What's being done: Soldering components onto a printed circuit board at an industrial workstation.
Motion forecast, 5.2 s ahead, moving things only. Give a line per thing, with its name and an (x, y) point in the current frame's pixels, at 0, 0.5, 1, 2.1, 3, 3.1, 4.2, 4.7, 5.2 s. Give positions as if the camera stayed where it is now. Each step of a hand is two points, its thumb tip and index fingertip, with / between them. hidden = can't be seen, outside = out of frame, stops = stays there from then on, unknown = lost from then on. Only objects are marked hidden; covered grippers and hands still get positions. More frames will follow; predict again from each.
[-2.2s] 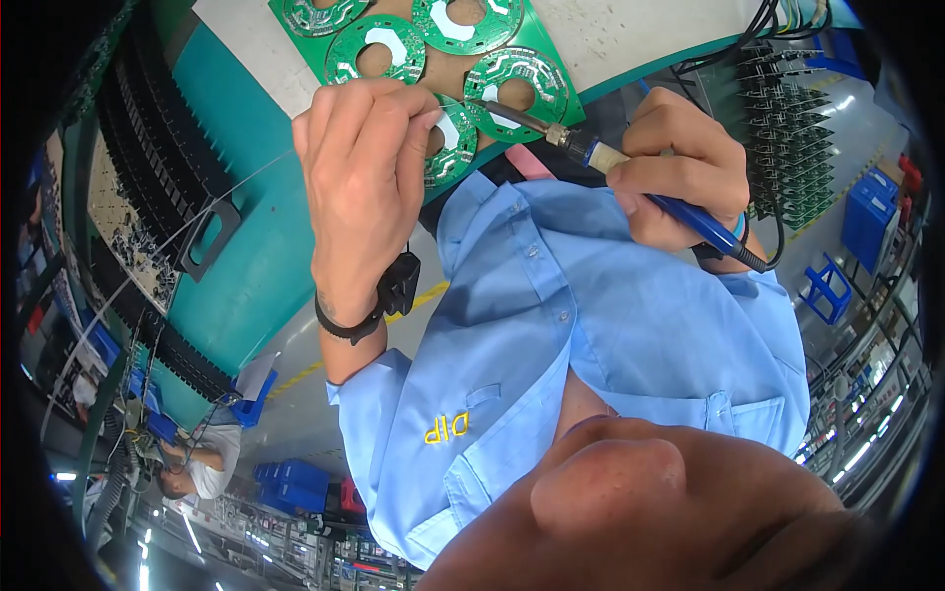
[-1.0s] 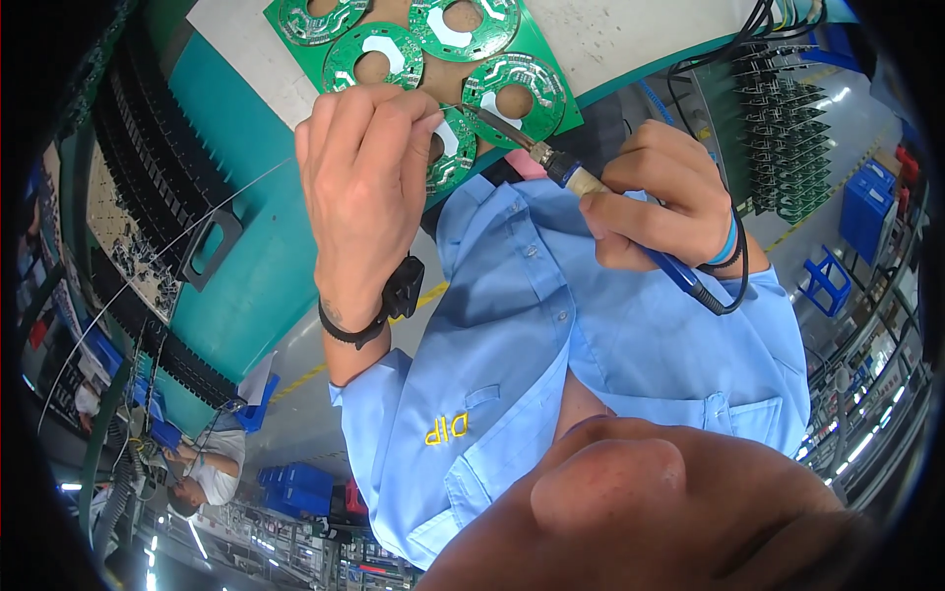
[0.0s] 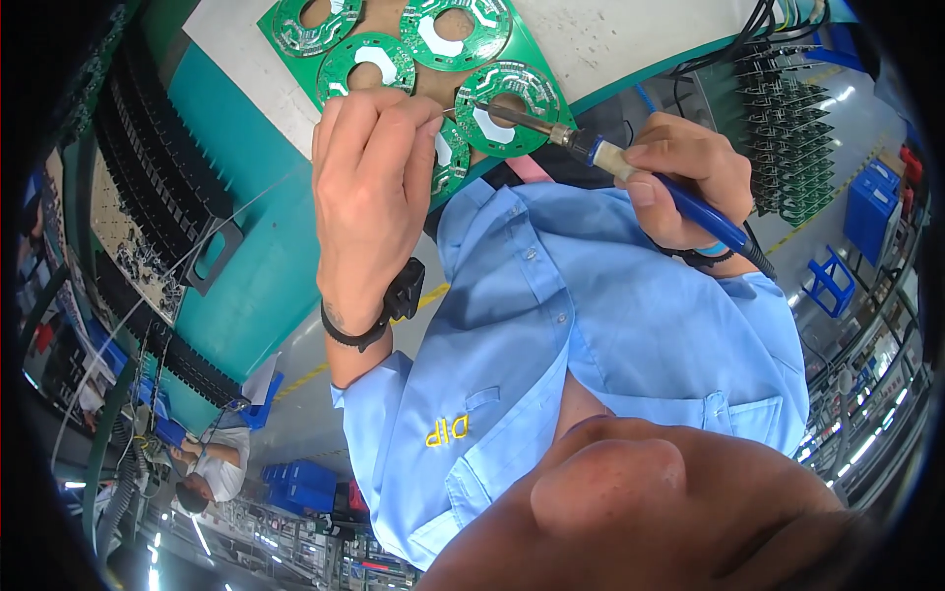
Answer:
blue-handled soldering iron: (613, 161) (601, 173) (600, 176) (562, 124) (548, 134) (548, 135) outside (562, 130) (550, 134)
thin silver solder wire: (269, 189) (275, 189) (260, 194) (219, 171) (229, 172) (229, 172) (219, 185) (230, 182) (233, 182)
left hand: (428, 124)/(430, 112) (434, 128)/(438, 114) (420, 123)/(420, 111) (378, 108)/(371, 101) (387, 110)/(380, 100) (387, 108)/(381, 100) (373, 107)/(362, 103) (380, 109)/(373, 103) (389, 109)/(381, 103)
right hand: (621, 176)/(636, 149) (601, 193)/(621, 168) (599, 197)/(619, 174) (562, 142)/(574, 112) (548, 159)/(558, 128) (547, 159)/(559, 127) outside (567, 153)/(569, 121) (556, 156)/(556, 125)

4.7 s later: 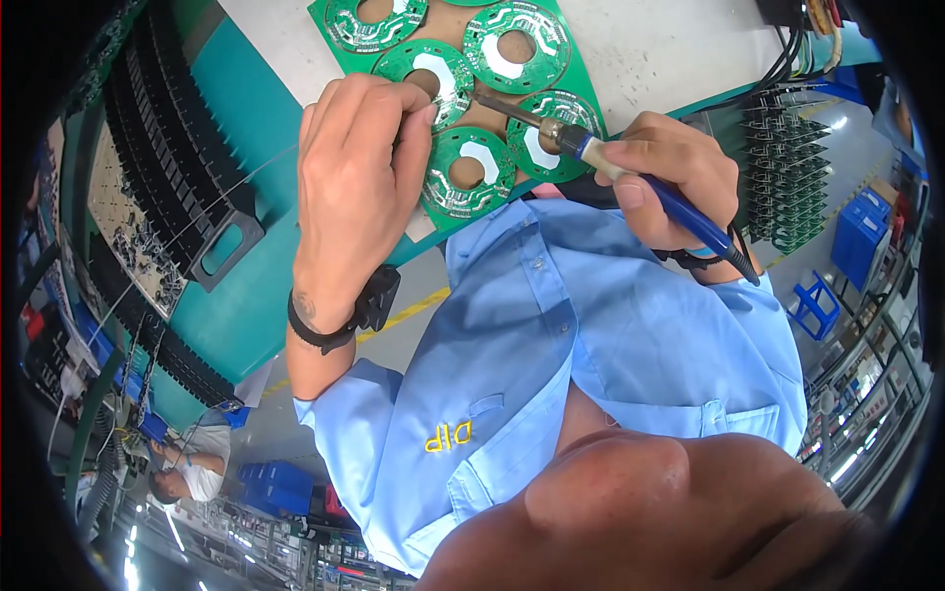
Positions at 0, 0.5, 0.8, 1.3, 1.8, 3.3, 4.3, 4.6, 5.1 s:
blue-handled soldering iron: (602, 155) (590, 158) (589, 161) (643, 168) (727, 44) (584, 175) (691, 94) (733, 12) (617, 128)
thin silver solder wire: (257, 170) (259, 170) (249, 174) (200, 185) (204, 65) (243, 77) (229, 143) (235, 108) (238, 112)
left hand: (420, 114)/(417, 106) (429, 114)/(424, 107) (421, 116)/(417, 109) (317, 95)/(315, 100) (393, 81)/(382, 72) (435, 94)/(429, 83) (390, 79)/(376, 60) (405, 75)/(398, 61) (411, 77)/(412, 63)
right hand: (605, 177)/(609, 148) (594, 179)/(598, 151) (591, 181)/(594, 156) (651, 172)/(654, 152) (722, 59)/(721, 29) (592, 192)/(585, 176) (685, 113)/(687, 83) (727, 27)/(722, 3) (634, 153)/(630, 132)

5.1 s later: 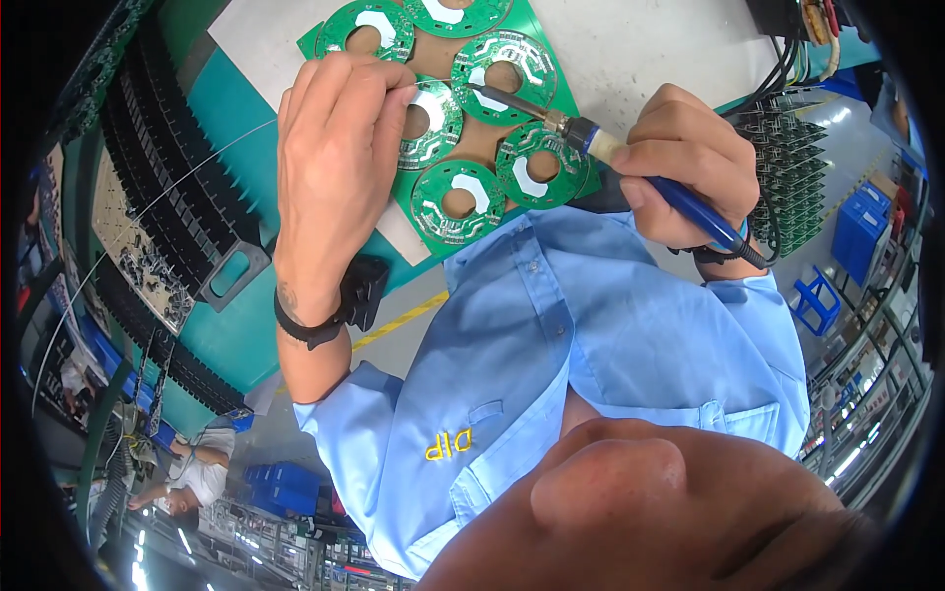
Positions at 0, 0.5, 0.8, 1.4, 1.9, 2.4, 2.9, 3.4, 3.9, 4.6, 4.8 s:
blue-handled soldering iron: (607, 148) (592, 149) (586, 161) (582, 170) (583, 176) (587, 169) (588, 168) (593, 180) (735, 52) (600, 153) (596, 157)
thin silver solder wire: (236, 140) (240, 141) (242, 141) (249, 133) (236, 144) (252, 147) (260, 140) (241, 146) (247, 153) (258, 142) (258, 143)
left hand: (404, 98)/(404, 85) (409, 102)/(411, 83) (412, 103)/(414, 83) (421, 96)/(422, 83) (409, 104)/(409, 88) (421, 101)/(418, 85) (429, 105)/(437, 87) (414, 99)/(406, 85) (416, 103)/(411, 91) (429, 102)/(435, 88) (430, 101)/(436, 87)
right hand: (623, 171)/(619, 153) (602, 175)/(599, 158) (597, 183)/(591, 170) (592, 189)/(585, 180) (594, 190)/(584, 182) (598, 188)/(589, 179) (600, 186)/(590, 176) (608, 195)/(603, 187) (715, 77)/(721, 58) (614, 168)/(604, 167) (611, 174)/(600, 168)

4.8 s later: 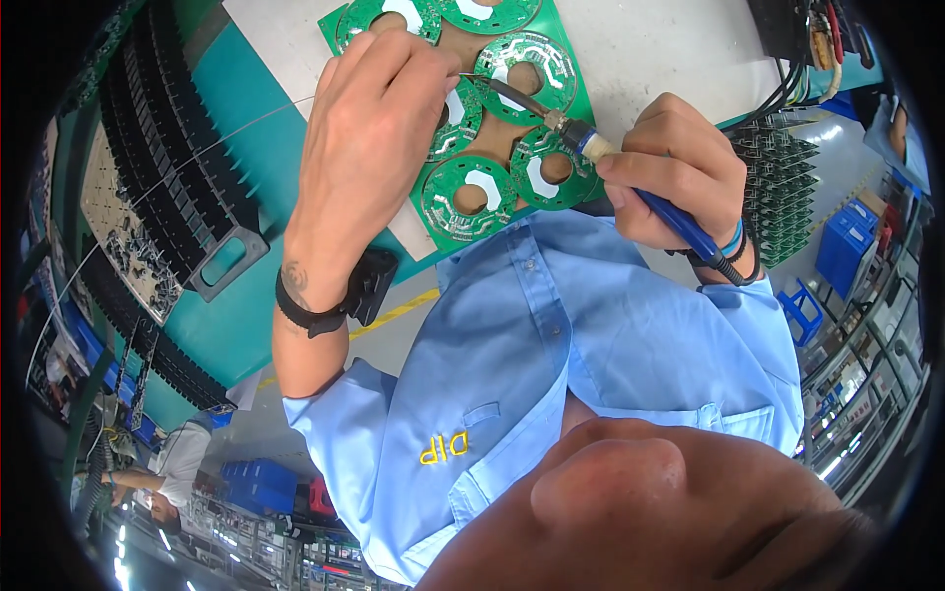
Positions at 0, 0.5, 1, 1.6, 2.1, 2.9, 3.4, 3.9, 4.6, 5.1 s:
blue-handled soldering iron: (601, 151) (595, 156) (605, 168) (723, 102) (606, 147) (645, 151) (612, 148) (607, 155) (736, 45) (653, 64)
thin silver solder wire: (263, 118) (263, 119) (252, 120) (251, 133) (256, 126) (248, 127) (263, 116) (273, 115) (189, 128) (198, 145)
left hand: (439, 89)/(448, 74) (441, 89)/(450, 75) (433, 82)/(436, 65) (427, 91)/(429, 74) (429, 90)/(431, 79) (424, 77)/(425, 63) (446, 79)/(445, 64) (448, 78)/(458, 64) (375, 52)/(364, 46) (383, 64)/(370, 59)
right hand: (614, 169)/(606, 161) (607, 172)/(600, 167) (619, 185)/(616, 177) (725, 107)/(735, 80) (618, 168)/(621, 140) (649, 172)/(657, 149) (629, 163)/(633, 148) (620, 175)/(627, 156) (719, 79)/(730, 54) (686, 97)/(664, 56)

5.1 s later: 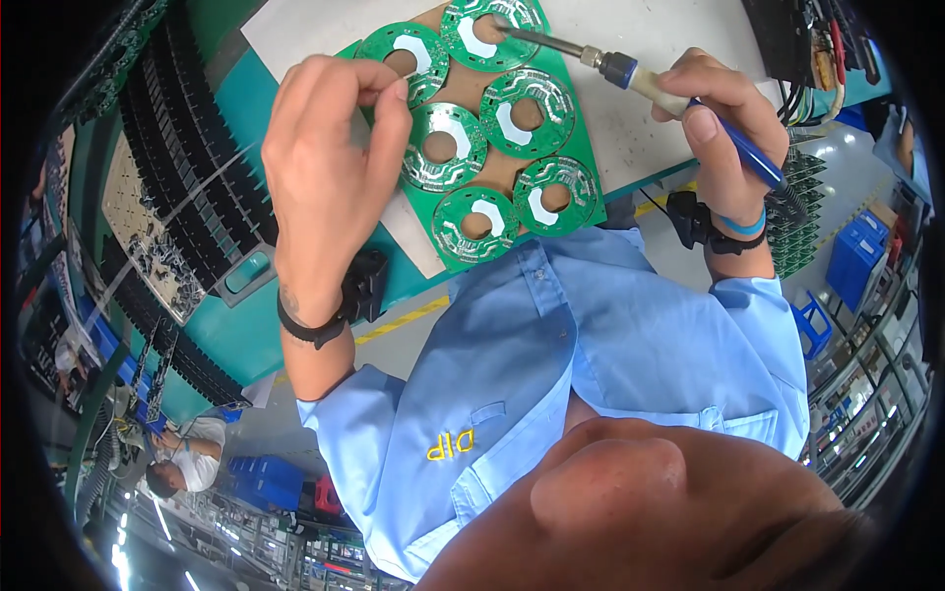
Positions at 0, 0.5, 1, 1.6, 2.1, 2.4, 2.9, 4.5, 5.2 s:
blue-handled soldering iron: (653, 87) (608, 45) (598, 26) (485, 45) (466, 55) (468, 52) (639, 46) (573, 146) (561, 148)
thin silver solder wire: (224, 165) (257, 148) (262, 150) (268, 147) (269, 144) (269, 142) (256, 158) (260, 157) (269, 150)
left hand: (397, 89)/(385, 85) (420, 104)/(412, 101) (422, 105)/(413, 101) (428, 102)/(423, 94) (433, 90)/(430, 84) (435, 90)/(432, 82) (418, 93)/(406, 81) (414, 95)/(412, 83) (423, 93)/(426, 75)
right hand: (684, 120)/(663, 79) (682, 84)/(668, 53) (609, 41)/(596, 24) outside outside outside (684, 62)/(648, 34) (589, 171)/(571, 138) (576, 176)/(559, 146)

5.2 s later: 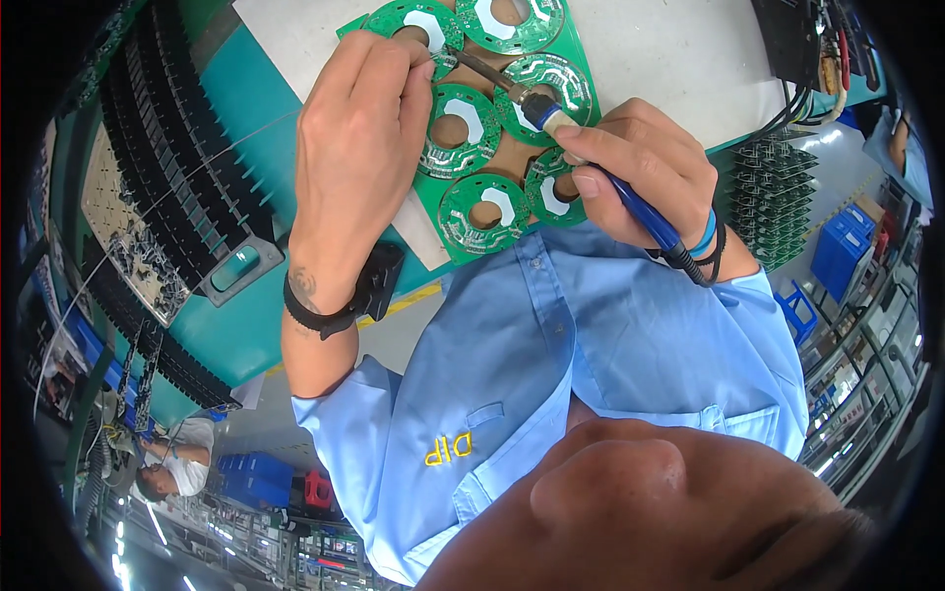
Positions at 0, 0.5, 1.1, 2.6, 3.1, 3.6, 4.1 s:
blue-handled soldering iron: (565, 130) (566, 129) (678, 118) (646, 97) (618, 98) (615, 100) (612, 102)
thin silver solder wire: (254, 133) (252, 138) (213, 148) (223, 57) (241, 52) stops
left hand: (419, 72)/(423, 54) (420, 70)/(421, 54) (391, 53)/(378, 48) (435, 12)/(424, 1) (450, 20)/(440, 11) (450, 22)/(445, 16) (445, 18)/(438, 11)
right hand: (580, 158)/(565, 127) (581, 156)/(567, 125) (668, 147)/(669, 109) (653, 121)/(657, 90) (625, 116)/(631, 87) (635, 122)/(631, 92) (631, 123)/(633, 91)

